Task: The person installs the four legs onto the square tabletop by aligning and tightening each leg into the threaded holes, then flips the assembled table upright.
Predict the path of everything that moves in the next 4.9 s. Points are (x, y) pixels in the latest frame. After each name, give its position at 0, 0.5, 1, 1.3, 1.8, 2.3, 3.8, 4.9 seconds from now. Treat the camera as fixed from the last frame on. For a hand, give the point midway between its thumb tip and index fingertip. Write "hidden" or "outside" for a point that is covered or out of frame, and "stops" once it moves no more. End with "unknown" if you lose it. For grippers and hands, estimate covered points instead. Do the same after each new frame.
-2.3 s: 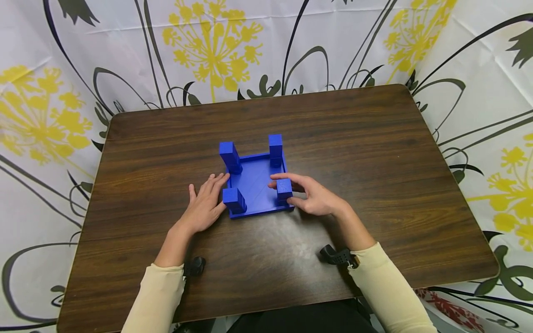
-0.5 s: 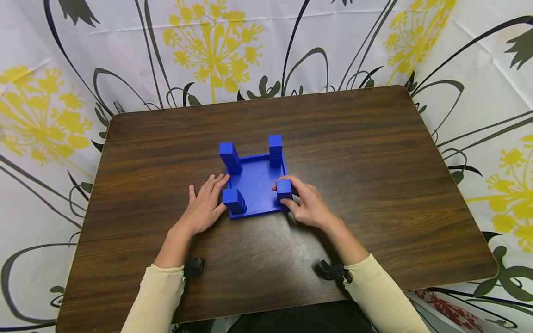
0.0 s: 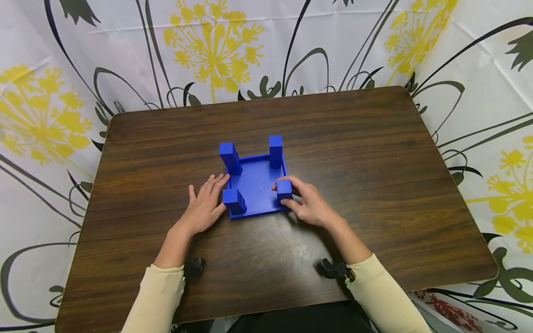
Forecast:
blue square table leg: (284, 192) (284, 193) (284, 193) (284, 193) (284, 193) (284, 193) (283, 193) (276, 166)
right hand: (268, 193) (270, 193) (283, 174) (279, 170) (275, 170) (276, 175) stops

